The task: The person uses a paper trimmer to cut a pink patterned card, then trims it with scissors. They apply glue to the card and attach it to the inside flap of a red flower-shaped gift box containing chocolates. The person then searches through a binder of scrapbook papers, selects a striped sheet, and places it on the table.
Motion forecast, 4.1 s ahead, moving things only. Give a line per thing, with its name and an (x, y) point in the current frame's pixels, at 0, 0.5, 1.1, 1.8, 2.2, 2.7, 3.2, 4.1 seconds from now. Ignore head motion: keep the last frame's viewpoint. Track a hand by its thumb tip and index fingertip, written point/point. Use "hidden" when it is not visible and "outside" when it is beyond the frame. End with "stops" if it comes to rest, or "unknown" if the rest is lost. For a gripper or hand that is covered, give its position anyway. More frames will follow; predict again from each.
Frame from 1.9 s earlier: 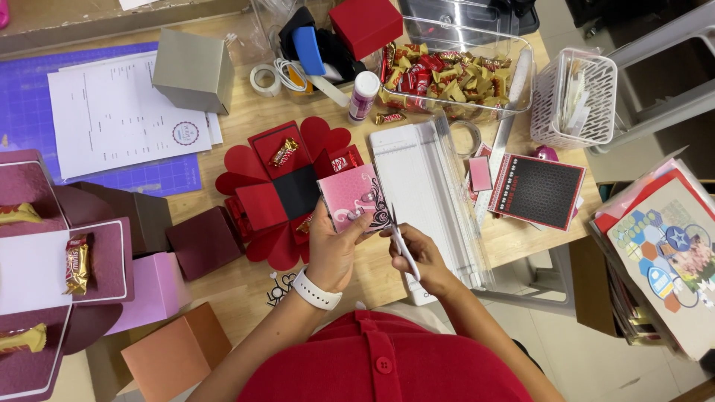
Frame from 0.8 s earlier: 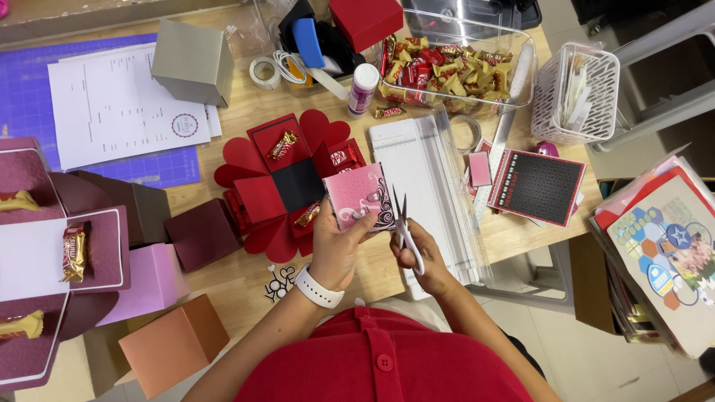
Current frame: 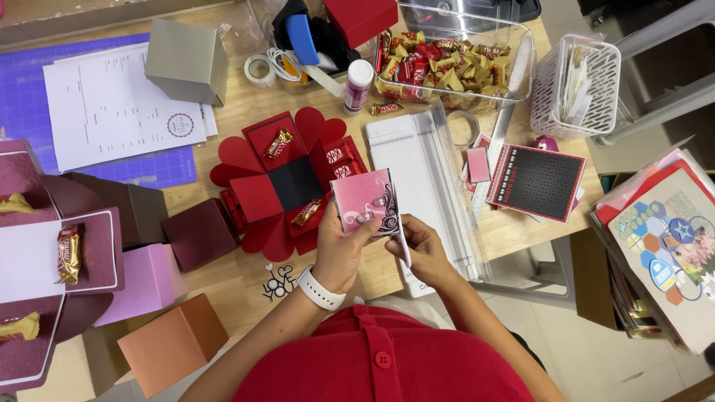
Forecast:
pink patterned card: (365, 203) (366, 204) (363, 205) (362, 207) (363, 210) (366, 224) (368, 185) (348, 218)
white-handled scissors: (402, 230) (404, 226) (397, 225) (404, 207) (395, 220) (427, 196) (438, 189) (391, 228)
left hand: (381, 218)/(361, 196) (381, 219)/(361, 195) (378, 222)/(359, 196) (376, 226)/(358, 200) (377, 228)/(358, 201) (364, 246)/(365, 213) (361, 213)/(355, 207) (365, 195)/(355, 196)
right hand: (380, 243)/(380, 224) (391, 242)/(387, 228) (374, 238)/(376, 219) (393, 224)/(390, 214) (374, 236)/(373, 215) (391, 215)/(402, 198) (394, 195)/(411, 188) (372, 250)/(376, 229)

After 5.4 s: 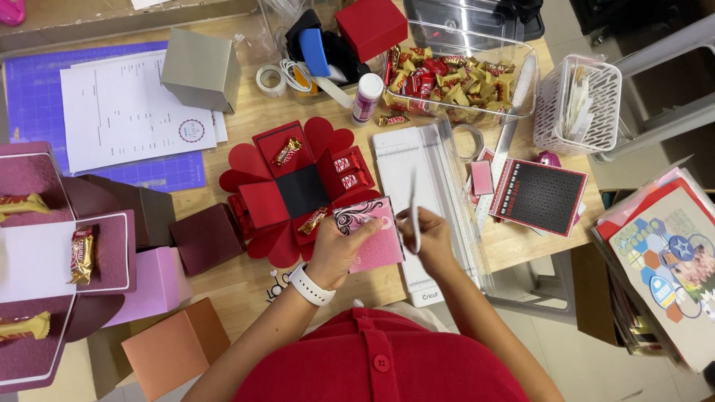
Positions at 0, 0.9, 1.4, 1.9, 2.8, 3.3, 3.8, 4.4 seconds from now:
pink patterned card: (368, 232) (380, 249) (375, 249) (382, 249) (382, 249) (367, 301) (317, 266) (313, 251)
white-handled scissors: (413, 212) (490, 179) stops
purple and white glue bottle: (368, 97) (368, 97) (376, 89) (506, 159) (506, 140) (473, 191) (459, 219) (385, 208)
clear glue bottle cap: hidden hidden hidden (413, 203) (364, 127) stops
left hand: (391, 213)/(383, 218) (376, 263)/(370, 227) (370, 244)/(375, 234) (432, 216)/(423, 209) (415, 239)/(413, 224) (371, 308)/(372, 299) (327, 265)/(348, 246) (281, 216)/(343, 219)
right hand: (393, 225)/(397, 220) (405, 182)/(410, 173) (359, 113)/(374, 96) (493, 178)/(502, 183) (512, 151)/(493, 157) (489, 189)/(477, 196) (487, 206)/(472, 214) (394, 204)/(411, 181)

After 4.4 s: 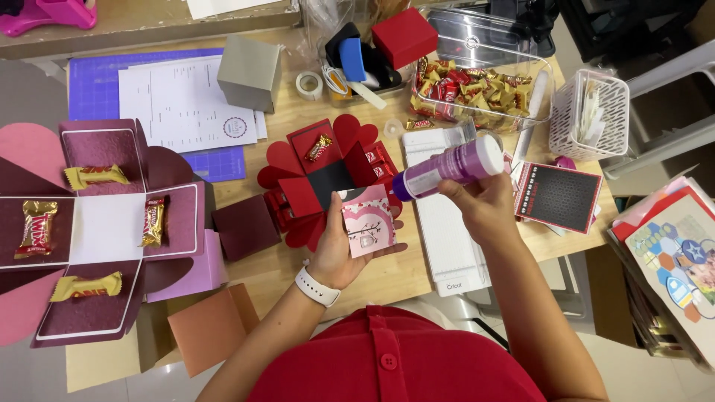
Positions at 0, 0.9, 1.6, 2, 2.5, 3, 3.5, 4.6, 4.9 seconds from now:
pink patterned card: (366, 220) (362, 206) (356, 198) (359, 199) (356, 195) (366, 203) (372, 208) stops
purple and white glue bottle: (447, 169) (430, 164) (434, 189) (427, 193) (407, 203) (403, 185) (399, 157) (427, 144) (412, 151)
left hand: (333, 192)/(386, 199) (324, 180)/(381, 183) (320, 177)/(372, 178) (322, 177)/(377, 179) (321, 176)/(377, 187) (325, 174)/(385, 187) (332, 180)/(383, 183) (336, 181)/(386, 181) (341, 181)/(389, 185)
right hand: (438, 182)/(452, 162) (422, 174)/(432, 162) (427, 198)/(436, 183) (419, 205)/(426, 189) (398, 216)/(405, 200) (394, 199)/(402, 185) (389, 167)/(400, 149) (421, 147)/(433, 135) (399, 157)/(414, 138)

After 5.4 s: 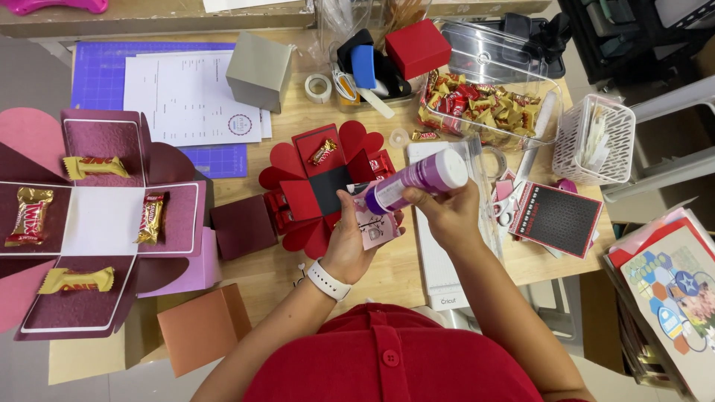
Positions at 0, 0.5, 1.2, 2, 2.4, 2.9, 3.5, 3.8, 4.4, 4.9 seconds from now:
pink patterned card: (373, 219) (373, 205) (370, 221) (337, 241) (349, 241) (395, 244) (380, 221) (355, 224) (350, 226) (348, 221)
purple and white glue bottle: (414, 183) (430, 215) (442, 119) (413, 122) stops
left hand: (337, 185)/(389, 193) (337, 183)/(387, 189) (331, 204)/(377, 211) (339, 276)/(331, 218) (348, 270)/(349, 223) (352, 279)/(341, 260) (333, 251)/(330, 206) (324, 247)/(326, 204) (336, 244)/(326, 217) (338, 244)/(328, 225)
right hand: (402, 190)/(415, 172) (418, 227)/(430, 211) (434, 117)/(450, 117) (401, 136)/(422, 114) (374, 255)/(376, 257) (419, 244)/(416, 248) (396, 219)/(394, 221) (378, 224)/(379, 225) stops

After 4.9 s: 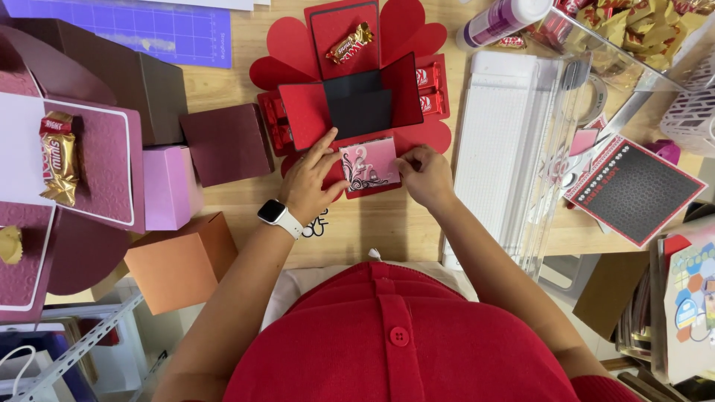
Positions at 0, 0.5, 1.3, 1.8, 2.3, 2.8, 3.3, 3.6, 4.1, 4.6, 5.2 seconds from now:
right hand: (398, 161)/(400, 163) (396, 161)/(400, 163) (395, 162)/(400, 163) (395, 163)/(401, 163) (393, 162)/(401, 163) (393, 163)/(401, 162) (344, 209)/(347, 167) (355, 201)/(370, 152) (354, 209)/(374, 158) (358, 198)/(379, 151) (332, 206)/(339, 158)

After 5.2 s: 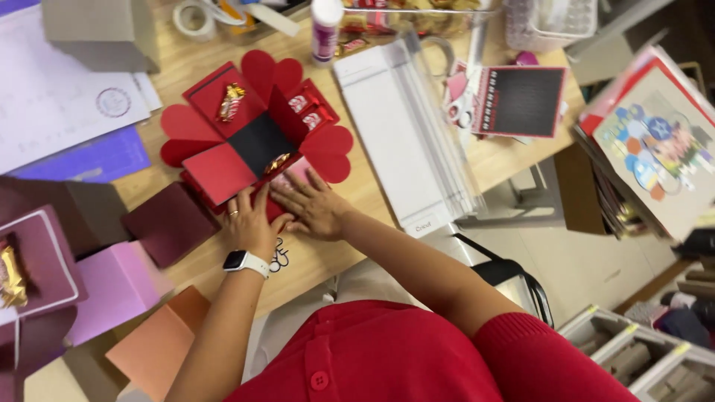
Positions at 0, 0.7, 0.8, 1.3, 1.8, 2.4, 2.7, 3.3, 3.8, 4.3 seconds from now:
stack of scrapbook pages in plastic sleeves: (651, 145) (651, 145) (651, 145) (651, 145) (651, 145) (666, 146) (673, 148) (707, 141) (655, 149) (655, 149)
left hand: (290, 219)/(267, 184) (294, 218)/(277, 195) (312, 216)/(307, 203) (550, 153)/(554, 151) (594, 186)/(597, 181) (614, 183)/(634, 176) (622, 172)/(635, 173) (679, 149)/(671, 152) (584, 109)/(596, 60) (619, 95)/(609, 84)
right hand: (284, 233)/(271, 192) (462, 198)/(454, 182) (503, 184)/(506, 187) (631, 183)/(604, 190) (644, 220)/(625, 222) (704, 255)/(697, 252) (704, 254)/(694, 247) (673, 230)/(699, 226) (710, 215)/(692, 223) (687, 226)/(692, 216)

